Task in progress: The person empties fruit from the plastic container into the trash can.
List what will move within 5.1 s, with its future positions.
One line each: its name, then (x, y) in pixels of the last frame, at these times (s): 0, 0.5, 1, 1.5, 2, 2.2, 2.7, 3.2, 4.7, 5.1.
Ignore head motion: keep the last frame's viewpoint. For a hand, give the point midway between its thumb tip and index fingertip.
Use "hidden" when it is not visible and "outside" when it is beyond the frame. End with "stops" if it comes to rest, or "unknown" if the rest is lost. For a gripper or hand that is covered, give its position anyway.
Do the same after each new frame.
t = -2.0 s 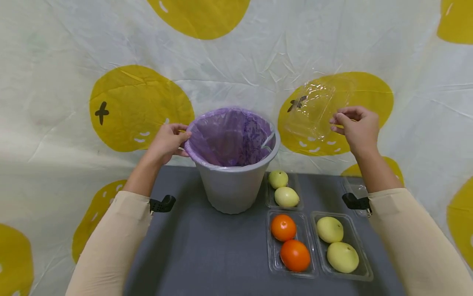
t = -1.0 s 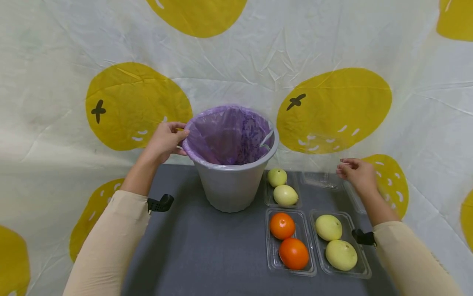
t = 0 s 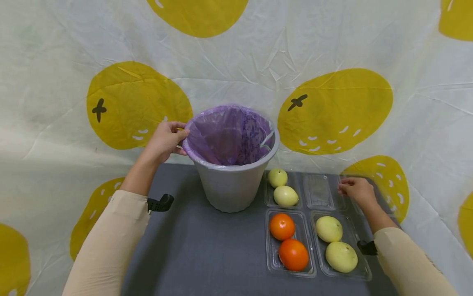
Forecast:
right hand: (347, 185) (347, 188) (350, 183) (335, 178) (317, 177) (312, 178) (305, 181) (301, 184) (302, 184) (305, 180)

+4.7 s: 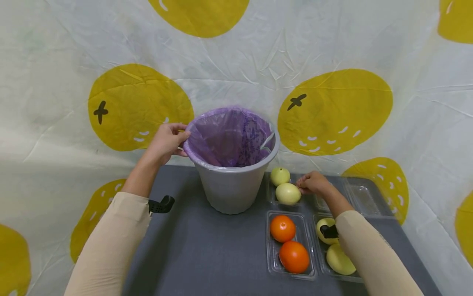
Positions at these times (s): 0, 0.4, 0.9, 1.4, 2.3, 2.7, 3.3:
clear plastic container: (286, 187) (288, 184) (294, 180) (300, 173) (312, 150) (312, 135) (305, 116)
pale yellow-green pear: (280, 176) (281, 172) (287, 168) (293, 161) (303, 138) (303, 123) (296, 105)
pale yellow oval fruit: (288, 194) (290, 190) (297, 187) (303, 181) (316, 159) (317, 145) (308, 127)
right hand: (303, 185) (306, 180) (313, 175) (320, 169) (331, 147) (334, 130) (328, 112)

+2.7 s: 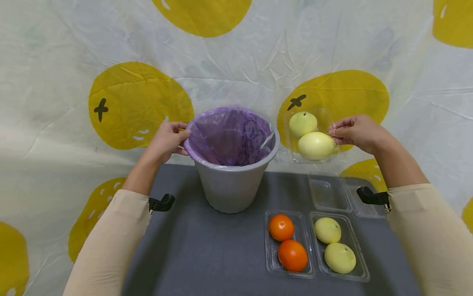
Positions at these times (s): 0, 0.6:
clear plastic container: (311, 136) (305, 117)
pale yellow-green pear: (303, 124) (296, 106)
pale yellow oval fruit: (316, 146) (308, 127)
right hand: (333, 131) (328, 113)

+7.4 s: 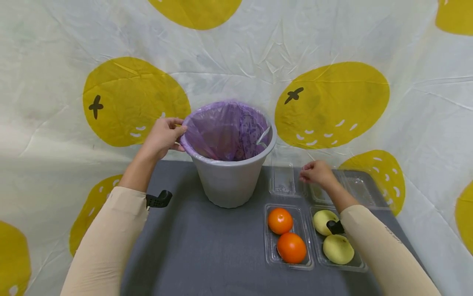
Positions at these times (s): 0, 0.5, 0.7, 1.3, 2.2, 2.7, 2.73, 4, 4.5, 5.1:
right hand: (307, 173) (305, 178) (303, 178) (306, 175) (332, 183) (350, 200) (351, 201) (354, 235) (355, 235) (359, 228)

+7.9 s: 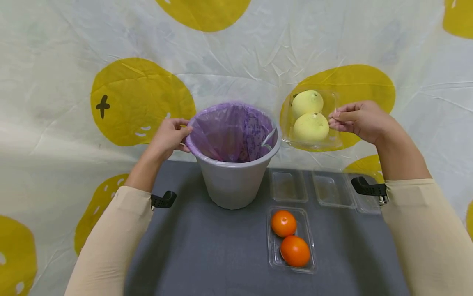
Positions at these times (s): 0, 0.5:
clear plastic container: (313, 118) (295, 107)
pale yellow-green pear: (307, 104) (292, 94)
pale yellow-green pear: (311, 128) (293, 117)
right hand: (337, 117) (321, 105)

